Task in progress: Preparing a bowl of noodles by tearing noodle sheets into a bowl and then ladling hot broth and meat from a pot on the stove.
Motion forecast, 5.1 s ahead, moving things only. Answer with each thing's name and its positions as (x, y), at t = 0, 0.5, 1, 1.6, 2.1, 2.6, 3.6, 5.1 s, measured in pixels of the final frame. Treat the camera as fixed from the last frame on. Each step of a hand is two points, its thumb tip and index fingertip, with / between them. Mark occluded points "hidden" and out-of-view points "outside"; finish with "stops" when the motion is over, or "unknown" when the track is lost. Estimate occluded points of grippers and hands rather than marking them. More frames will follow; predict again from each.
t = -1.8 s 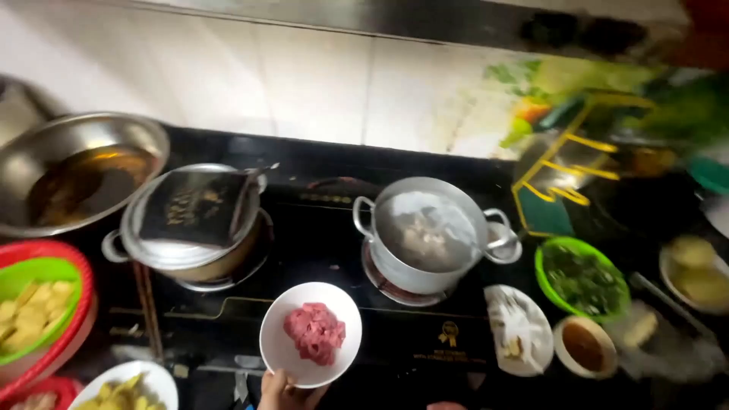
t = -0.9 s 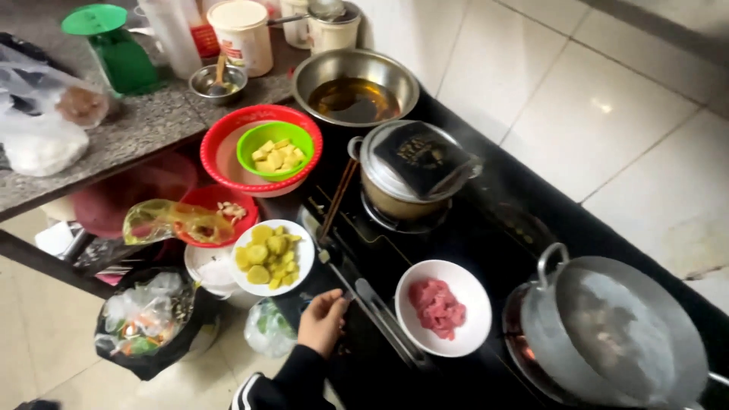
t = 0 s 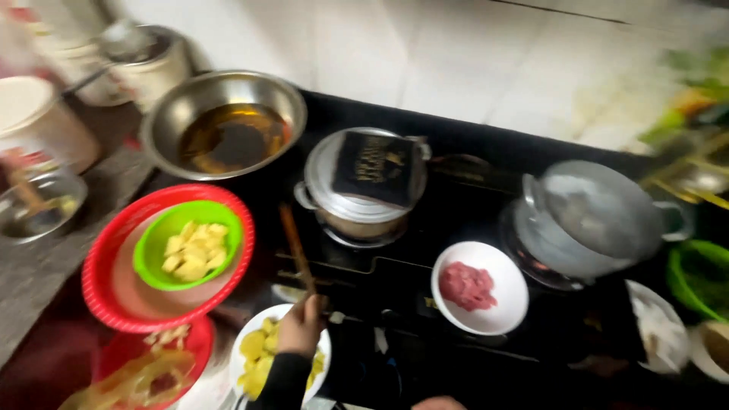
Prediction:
white bowl: (480, 288) (480, 288) (480, 288) (480, 288) (482, 296) (482, 302) (639, 228) (632, 198)
pair of wooden chopsticks: (298, 253) (465, 262) outside outside (728, 232) outside outside outside
sliced raw meat: (467, 286) (467, 286) (467, 286) (467, 286) (483, 293) (480, 299) (635, 221) (719, 215)

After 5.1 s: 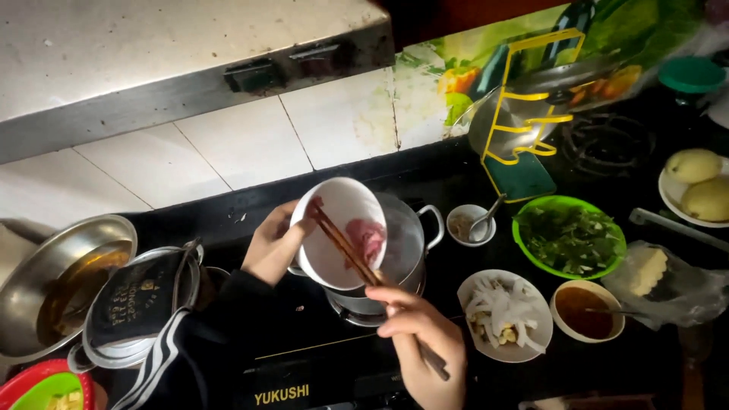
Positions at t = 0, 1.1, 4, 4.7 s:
white bowl: (339, 233) (340, 230) (290, 385) (287, 379)
pair of wooden chopsticks: (370, 277) (418, 326) (416, 262) (429, 257)
left hand: (314, 214)/(313, 206) (356, 253)/(321, 202) outside outside
right hand: (393, 314)/(384, 338) (426, 348)/(417, 371) (405, 256)/(394, 265) (463, 288)/(460, 274)

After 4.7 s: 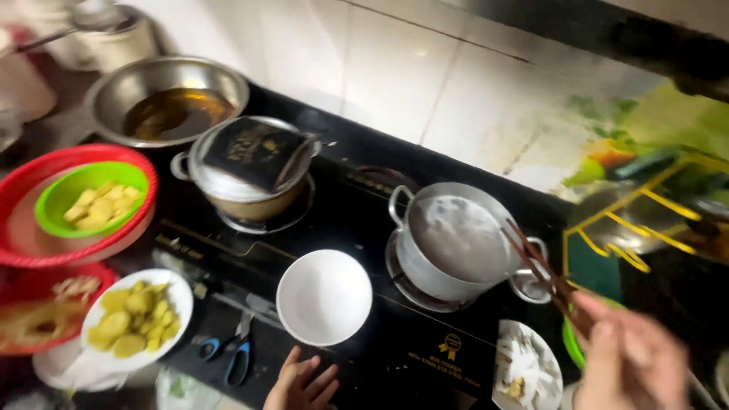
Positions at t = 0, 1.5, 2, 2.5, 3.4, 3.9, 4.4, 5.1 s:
pair of wooden chopsticks: (551, 279) hidden hidden (471, 339) stops
clear plastic noodle bag: hidden outside outside outside outside (349, 388) (347, 389) (338, 388)
white rice noodles: hidden outside hidden hidden outside (334, 402) outside (344, 406)
left hand: (310, 360)/(298, 349) outside unknown

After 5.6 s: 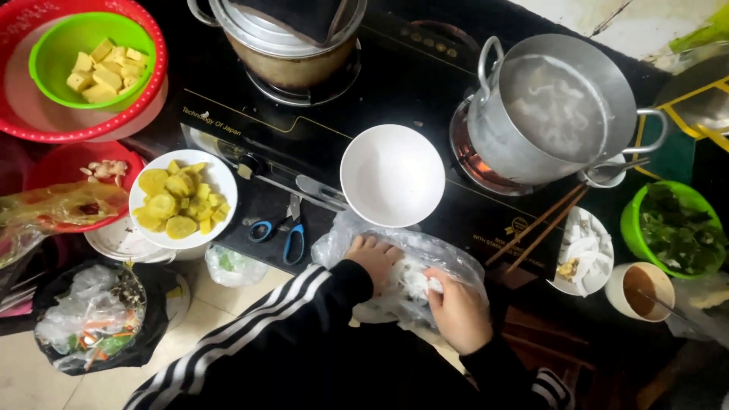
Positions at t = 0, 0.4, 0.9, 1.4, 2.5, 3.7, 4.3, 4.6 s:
white rice noodles: (410, 285) (412, 281) (406, 278) (408, 274) (428, 159) (408, 171) (392, 155) (406, 181)
left hand: (403, 278)/(397, 253) (389, 265)/(391, 258) (401, 283)/(405, 255) (397, 289)/(424, 254) (416, 188)/(448, 119) (400, 187)/(414, 147) (383, 168)/(400, 134) (374, 189)/(396, 148)
right hand: (431, 290)/(423, 275) (420, 288)/(421, 289) (434, 286)/(412, 259) (453, 287)/(437, 259) (464, 188)/(460, 150) (419, 291)/(414, 274) (462, 263)/(456, 229) (436, 192)/(431, 172)

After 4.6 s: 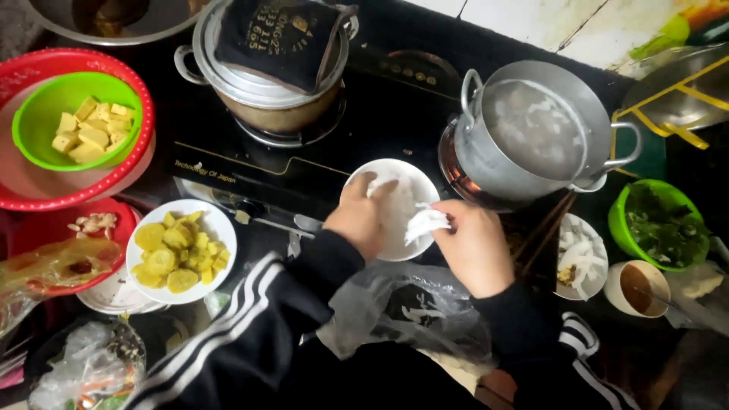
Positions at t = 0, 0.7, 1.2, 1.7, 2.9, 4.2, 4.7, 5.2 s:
white rice noodles: (408, 216) (392, 208) (396, 214) (393, 204) (392, 211) (399, 215) (397, 217) (402, 198)
left hand: (376, 227)/(393, 185) (391, 222)/(384, 216) (385, 224)/(381, 213) (393, 222)/(397, 216) (390, 211)/(381, 211) (378, 207)/(385, 187) (389, 195)/(388, 183) (407, 210)/(404, 198)
right hand: (438, 226)/(431, 206) (401, 221)/(408, 206) (411, 219)/(412, 202) (396, 219)/(393, 206) (391, 215)/(393, 201) (411, 222)/(423, 208) (414, 210)/(414, 209) (406, 203)/(400, 210)

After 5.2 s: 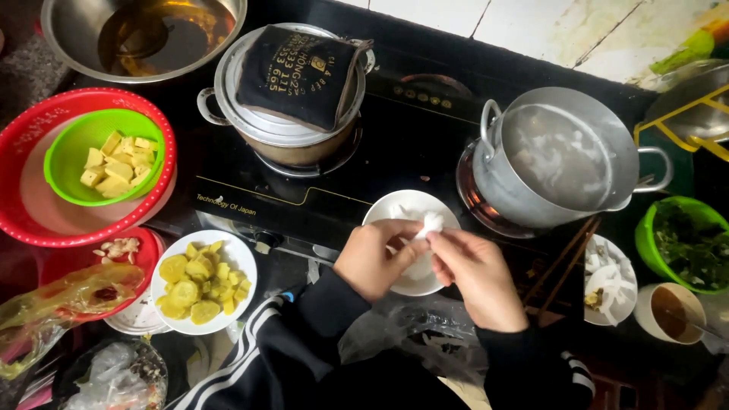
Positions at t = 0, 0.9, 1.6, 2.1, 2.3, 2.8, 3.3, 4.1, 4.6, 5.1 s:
white rice noodles: (423, 230) (407, 240) (421, 240) (412, 243) (415, 234) (387, 220) (426, 230) (418, 236) (420, 247) (415, 246)
left hand: (429, 244)/(425, 229) (406, 232)/(406, 223) (420, 246)/(423, 242) (409, 238)/(416, 228) (408, 220)/(421, 213) (394, 197)/(415, 165) (442, 246)/(438, 251) (425, 210)/(434, 203) (433, 255)/(430, 255) (428, 226)/(427, 241)
right hand: (427, 235)/(421, 241) (427, 259)/(428, 256) (438, 245)/(425, 233) (431, 247)/(427, 240) (444, 245)/(443, 240) (441, 248)/(448, 238) (451, 241)/(444, 220) (444, 243)/(444, 228) (446, 240)/(441, 221) (437, 250)/(434, 236)

